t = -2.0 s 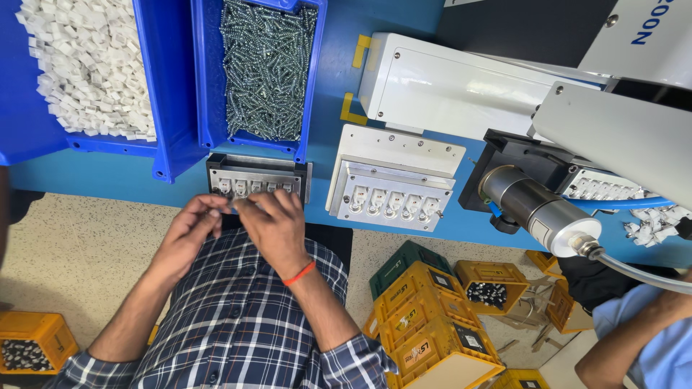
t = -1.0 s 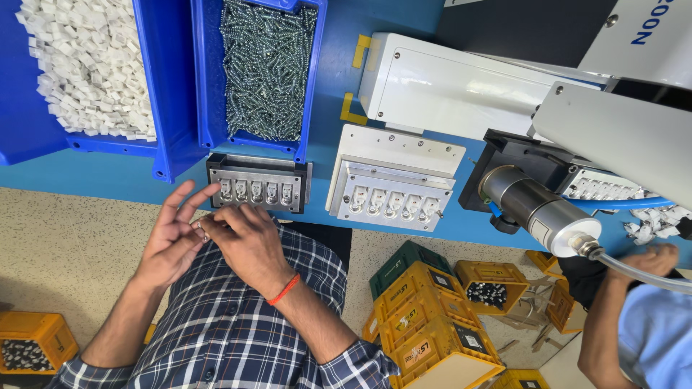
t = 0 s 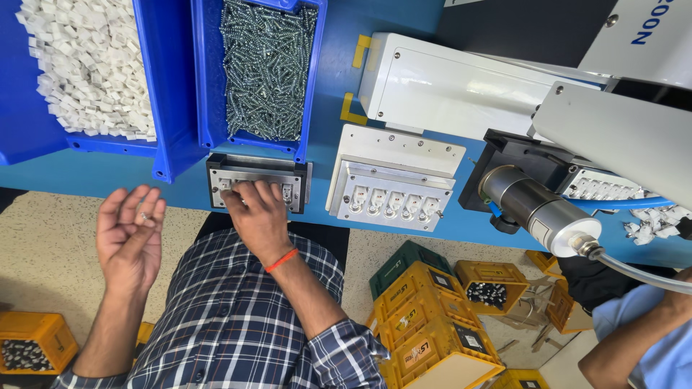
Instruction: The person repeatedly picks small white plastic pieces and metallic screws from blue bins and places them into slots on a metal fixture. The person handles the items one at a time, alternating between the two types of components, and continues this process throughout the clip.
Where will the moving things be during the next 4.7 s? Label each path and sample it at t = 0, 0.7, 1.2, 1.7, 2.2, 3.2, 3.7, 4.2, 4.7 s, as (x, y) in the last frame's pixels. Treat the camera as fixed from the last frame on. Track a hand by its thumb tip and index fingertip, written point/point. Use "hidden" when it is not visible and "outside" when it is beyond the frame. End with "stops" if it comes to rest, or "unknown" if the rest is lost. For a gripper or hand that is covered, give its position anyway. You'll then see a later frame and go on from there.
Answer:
left hand: (149, 220)/(126, 191) (209, 204)/(249, 189) (240, 172)/(276, 144) (240, 164)/(282, 133) (210, 131)/(236, 120) (151, 227)/(154, 236) (139, 208)/(140, 209) (233, 212)/(201, 155) (227, 209)/(208, 155)
right hand: (226, 199)/(225, 194) (226, 204)/(229, 202) (228, 198)/(233, 200) (225, 200)/(228, 199) (238, 203)/(257, 156) (323, 179)/(331, 166) (322, 203)/(324, 196) (287, 205)/(287, 196) (284, 198)/(285, 190)

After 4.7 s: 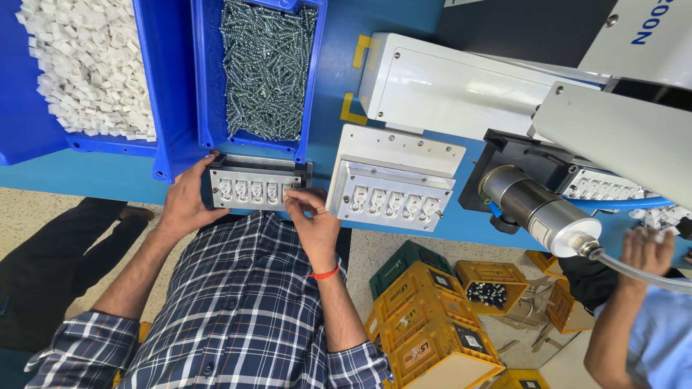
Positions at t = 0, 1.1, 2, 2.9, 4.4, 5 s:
handful of white plastic pieces: hidden (93, 95) (198, 230) (204, 218) (200, 214) (202, 212)
left hand: (229, 210)/(210, 155) (86, 66)/(98, 80) (213, 234)/(218, 234) (197, 214)/(214, 216) (192, 211)/(206, 211) (195, 211)/(203, 211)
right hand: (286, 199)/(287, 191) (274, 233)/(279, 218) (212, 251)/(213, 232) (270, 193)/(268, 188) (255, 190)/(250, 189) (253, 189)/(251, 187)

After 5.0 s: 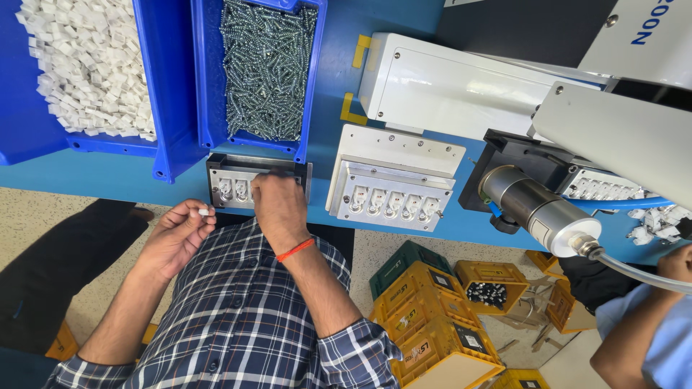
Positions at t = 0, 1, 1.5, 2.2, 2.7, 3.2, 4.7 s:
handful of white plastic pieces: (203, 212) (197, 209) (186, 212) hidden hidden hidden hidden
left hand: (196, 211)/(204, 211) (196, 204)/(211, 195) (177, 205)/(194, 204) (198, 214)/(205, 200) (88, 178)/(55, 159) (175, 204)/(173, 196) (176, 197)/(191, 203)
right hand: (254, 188)/(253, 187) (242, 199)/(239, 190) (239, 189)/(238, 188) (212, 216)/(208, 209) (235, 200)/(225, 188) (224, 191)/(223, 187) (286, 198)/(280, 185)

